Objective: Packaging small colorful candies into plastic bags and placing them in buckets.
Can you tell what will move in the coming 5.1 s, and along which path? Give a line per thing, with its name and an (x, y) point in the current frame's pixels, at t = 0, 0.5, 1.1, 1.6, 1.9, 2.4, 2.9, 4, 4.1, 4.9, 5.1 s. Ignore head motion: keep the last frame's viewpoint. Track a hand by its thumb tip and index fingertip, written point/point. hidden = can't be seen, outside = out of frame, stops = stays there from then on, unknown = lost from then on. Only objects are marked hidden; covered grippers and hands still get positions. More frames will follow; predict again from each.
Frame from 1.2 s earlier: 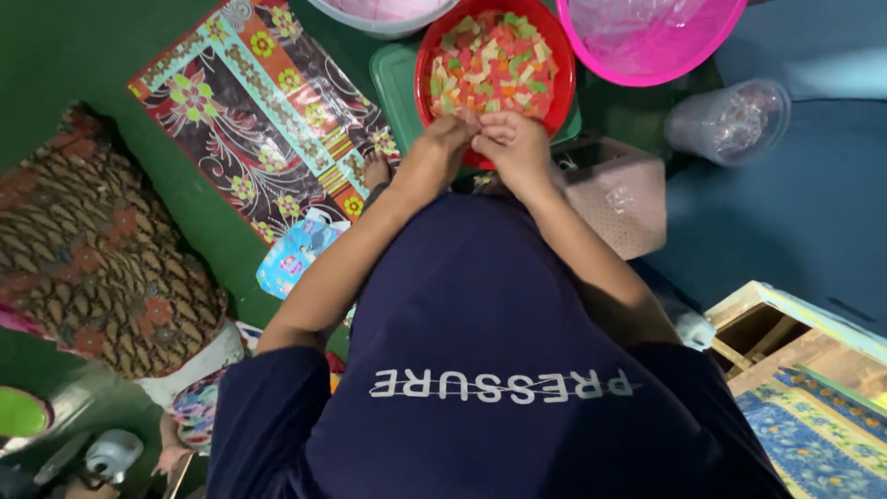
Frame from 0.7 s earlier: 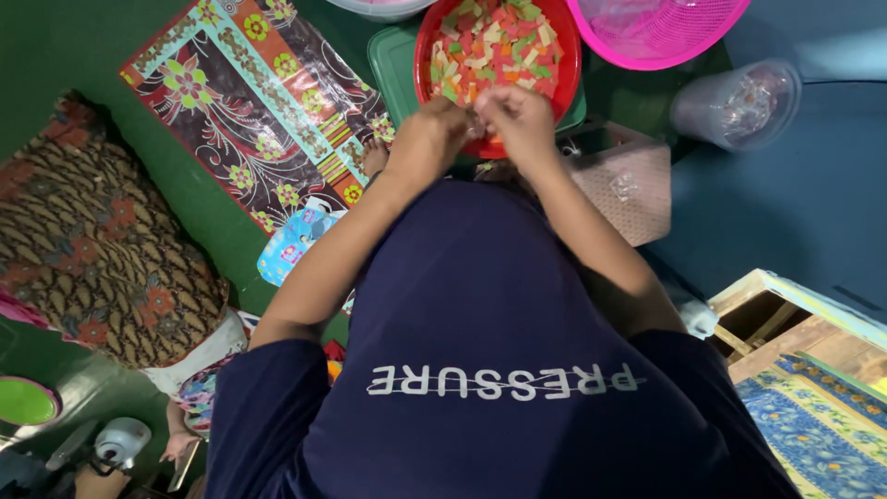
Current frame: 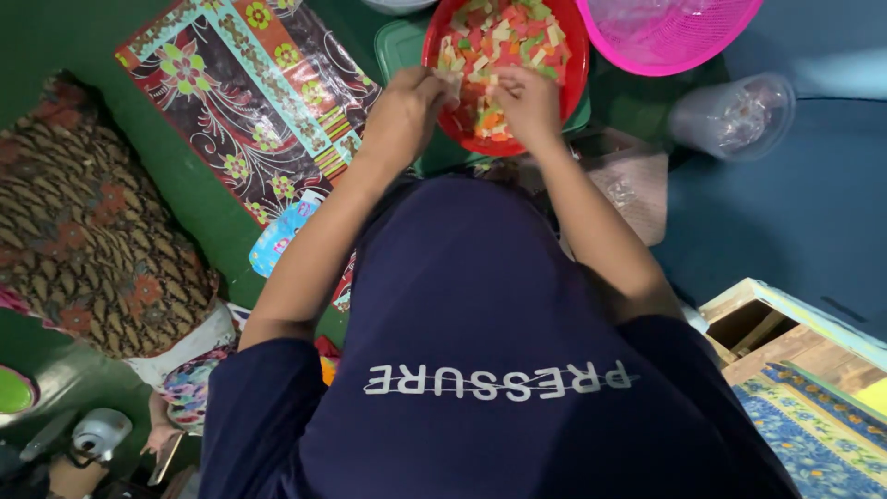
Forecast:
small clear plastic bag: (449, 90) (491, 90) (491, 97) (495, 106) (499, 108) (538, 87) hidden hidden hidden hidden hidden
small clear plastic bag: hidden hidden hidden hidden hidden hidden hidden outside outside (502, 118) (482, 115)
left hand: (452, 93)/(449, 94) (482, 94)/(475, 82) (491, 103)/(486, 74) (494, 105)/(496, 63) (503, 100)/(494, 91) (528, 73)/(530, 75) unknown
right hand: (490, 86)/(490, 72) (523, 85)/(514, 70) (516, 92)/(501, 60) (508, 102)/(509, 91) (510, 109)/(513, 92) (553, 109)/(567, 89) (625, 170)/(621, 164) (641, 214)/(639, 209) (637, 206)/(636, 201) (521, 114)/(526, 100) (492, 122)/(508, 109)

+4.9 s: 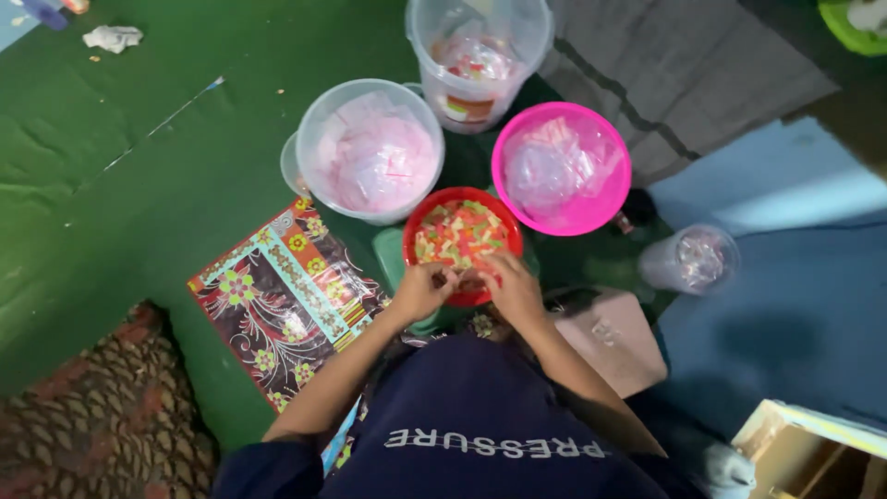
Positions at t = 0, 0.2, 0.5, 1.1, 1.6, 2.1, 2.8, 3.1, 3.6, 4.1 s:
small clear plastic bag: (464, 280) (449, 280) (448, 285) (439, 285) (420, 278) (409, 285) (451, 262) (454, 263) (451, 268) (467, 271)
left hand: (455, 283)/(455, 278) (451, 285)/(449, 284) (458, 294)/(453, 292) (440, 301)/(441, 288) (420, 283)/(417, 284) (411, 293)/(407, 292) (448, 269)/(442, 249) (452, 260)/(445, 248) (446, 270)/(442, 250) (456, 272)/(452, 252)
right hand: (477, 275)/(479, 266) (455, 283)/(466, 273) (455, 283)/(458, 276) (449, 285)/(447, 278) (454, 281)/(456, 249) (465, 261)/(464, 256) (471, 251)/(464, 241) (472, 253)/(456, 242) (458, 280)/(463, 259) (482, 274)/(479, 261)

